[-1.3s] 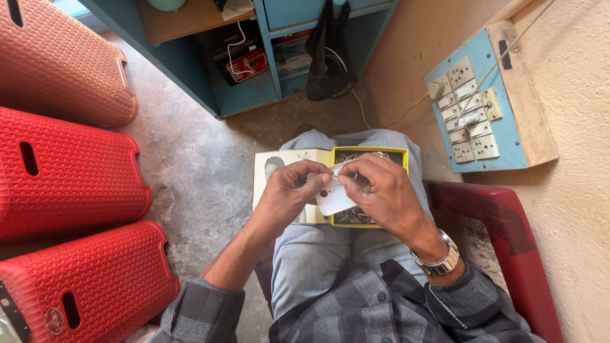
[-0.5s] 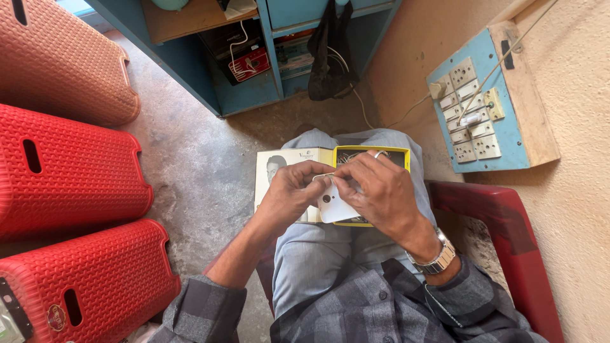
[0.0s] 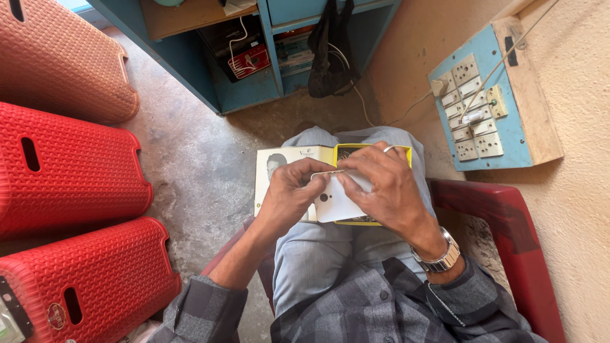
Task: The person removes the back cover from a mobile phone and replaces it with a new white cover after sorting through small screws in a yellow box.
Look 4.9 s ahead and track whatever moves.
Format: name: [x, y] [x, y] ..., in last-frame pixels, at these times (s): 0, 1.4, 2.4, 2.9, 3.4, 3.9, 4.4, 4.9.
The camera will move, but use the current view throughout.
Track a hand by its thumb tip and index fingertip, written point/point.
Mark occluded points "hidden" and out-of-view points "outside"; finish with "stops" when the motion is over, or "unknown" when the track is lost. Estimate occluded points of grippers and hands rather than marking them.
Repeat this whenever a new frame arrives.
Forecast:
white phone back cover: [347, 196] [367, 156] [360, 158] [323, 140] [323, 144] stops
left hand: [325, 177]/[333, 175] [352, 170]/[347, 152] [330, 183]/[332, 157] [292, 151]/[280, 130] stops
right hand: [341, 180]/[345, 165] [365, 171]/[368, 163] [418, 185]/[419, 177] [391, 192]/[394, 182] [386, 197]/[395, 178] [385, 192]/[391, 176] [400, 190]/[402, 180] [396, 192]/[402, 175]

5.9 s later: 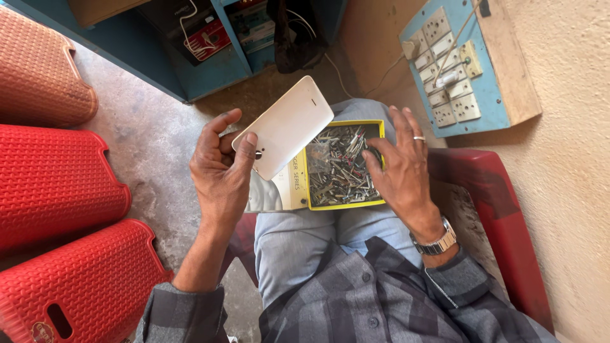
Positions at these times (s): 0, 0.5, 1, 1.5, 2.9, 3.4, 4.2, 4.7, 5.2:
white phone back cover: [283, 128] [323, 169] [318, 163] [337, 178] [330, 179] [330, 179] [341, 175] [311, 142] [244, 108]
left hand: [252, 138]/[237, 116] [294, 160]/[290, 134] [288, 154]/[284, 132] [313, 170]/[305, 146] [138, 244]/outside unknown
right hand: [366, 155]/[371, 143] [365, 160]/[357, 145] [391, 144]/[388, 132] [363, 167]/[363, 149] unknown

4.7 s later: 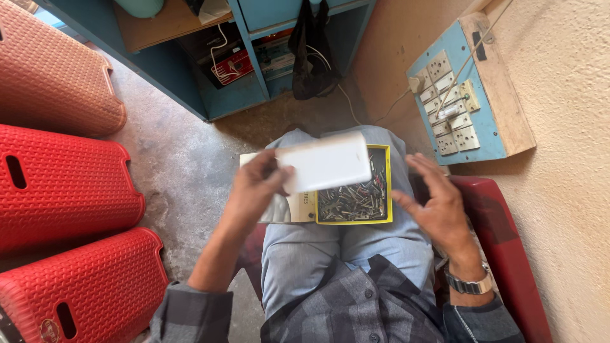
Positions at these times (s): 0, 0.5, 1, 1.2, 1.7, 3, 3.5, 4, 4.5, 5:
white phone back cover: [323, 163] [266, 128] [264, 129] [265, 130] [272, 137] [283, 145] [285, 145] [287, 144] stops
small clear plastic packet: [329, 172] [329, 172] [325, 175] [333, 189] [325, 201] [367, 168] stops
left hand: [289, 169]/[289, 155] [235, 143]/[236, 135] [235, 142]/[235, 134] [235, 144]/[235, 135] [243, 147]/[243, 137] [252, 151]/[253, 142] [253, 151]/[255, 143] [255, 152]/[256, 142] stops
right hand: [390, 197]/[407, 159] [397, 180]/[403, 163] [334, 188]/[333, 162] [354, 179]/[354, 172] [329, 210]/[331, 191] [367, 191]/[370, 184] [356, 192]/[358, 185] [363, 204]/[366, 186] [367, 208]/[373, 193] [369, 202]/[366, 196]

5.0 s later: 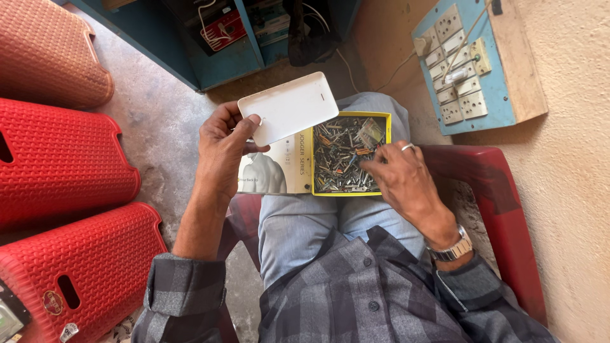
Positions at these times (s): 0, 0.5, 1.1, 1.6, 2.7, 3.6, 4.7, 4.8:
white phone back cover: [288, 109] [289, 109] [290, 109] [299, 117] [332, 159] [331, 170] [327, 167] [327, 166]
tiny phone side-button strip: hidden hidden hidden [375, 173] [312, 138] [311, 148] [309, 143] [310, 142]
left hand: [253, 116]/[255, 107] [254, 117]/[256, 108] [255, 116]/[257, 107] [265, 122]/[266, 113] [298, 143]/[311, 140] [308, 153]/[314, 149] [304, 147]/[303, 142] [305, 147]/[301, 140]
right hand: [371, 171]/[367, 164] [367, 175]/[360, 168] [366, 177]/[365, 172] [377, 167]/[379, 159] [322, 145]/[324, 137] [316, 153]/[328, 145] [315, 147]/[323, 140] [314, 147]/[322, 137]

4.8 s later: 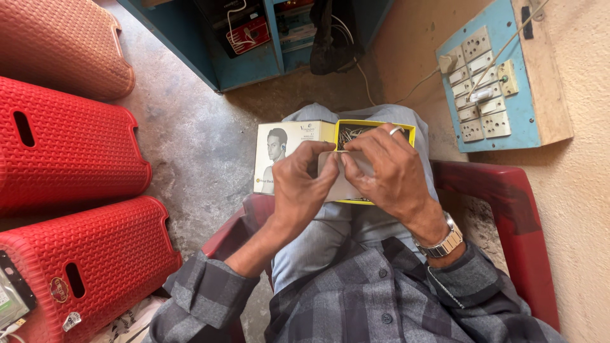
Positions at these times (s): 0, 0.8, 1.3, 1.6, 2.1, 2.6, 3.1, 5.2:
white phone back cover: [355, 176] [363, 166] [360, 178] [358, 184] [357, 185] [362, 177] [362, 182] [393, 201]
tiny phone side-button strip: [340, 152] [355, 165] [343, 153] [343, 161] [342, 162] [351, 157] [353, 162] hidden
left hand: [334, 155]/[330, 149] [346, 170]/[333, 160] [333, 156]/[324, 154] [329, 161]/[323, 160] [329, 162]/[322, 157] [342, 165]/[326, 157] [344, 170]/[337, 151] [313, 35]/outside
right hand: [344, 157]/[353, 148] [357, 168]/[378, 163] [353, 160]/[360, 135] [359, 163]/[356, 136] [355, 167]/[353, 137] [352, 158]/[370, 145] [352, 167]/[370, 151] [397, 177]/[394, 171]

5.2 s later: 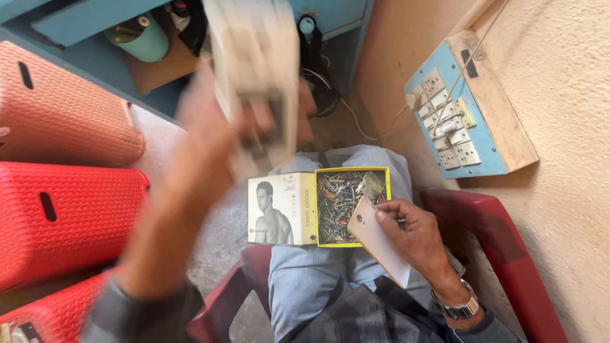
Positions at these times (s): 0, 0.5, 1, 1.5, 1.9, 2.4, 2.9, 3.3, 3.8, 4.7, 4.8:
white phone back cover: [379, 240] [364, 244] [358, 240] [350, 230] [348, 239] [352, 246] [367, 241] [363, 247] [413, 222] [376, 240] [375, 242]
black-screen smartphone: [255, 81] [293, 261] [316, 260] [336, 254] [336, 255] [312, 267] [315, 297] [314, 289] [331, 246] [322, 234] [322, 234]
tiny phone side-button strip: hidden hidden hidden hidden hidden hidden [358, 210] [349, 217] [403, 190] [352, 215] [349, 219]
left hand: [261, 126]/[259, 87] [277, 239]/[312, 234] [302, 246]/[299, 224] [321, 248]/[312, 245] [321, 246]/[305, 217] [287, 255]/[280, 227] [292, 295]/[283, 270] [295, 288]/[282, 266] [301, 255]/[291, 233] [335, 235]/[330, 212] [341, 230]/[340, 212]
right hand: [379, 217]/[377, 210] [366, 221]/[364, 207] [363, 218]/[365, 205] [354, 225]/[354, 217] [351, 231]/[342, 226] [356, 228]/[347, 223] [368, 220]/[363, 212] [360, 225]/[357, 218] [413, 200]/[407, 193] [364, 221]/[361, 211] [363, 222]/[359, 213]

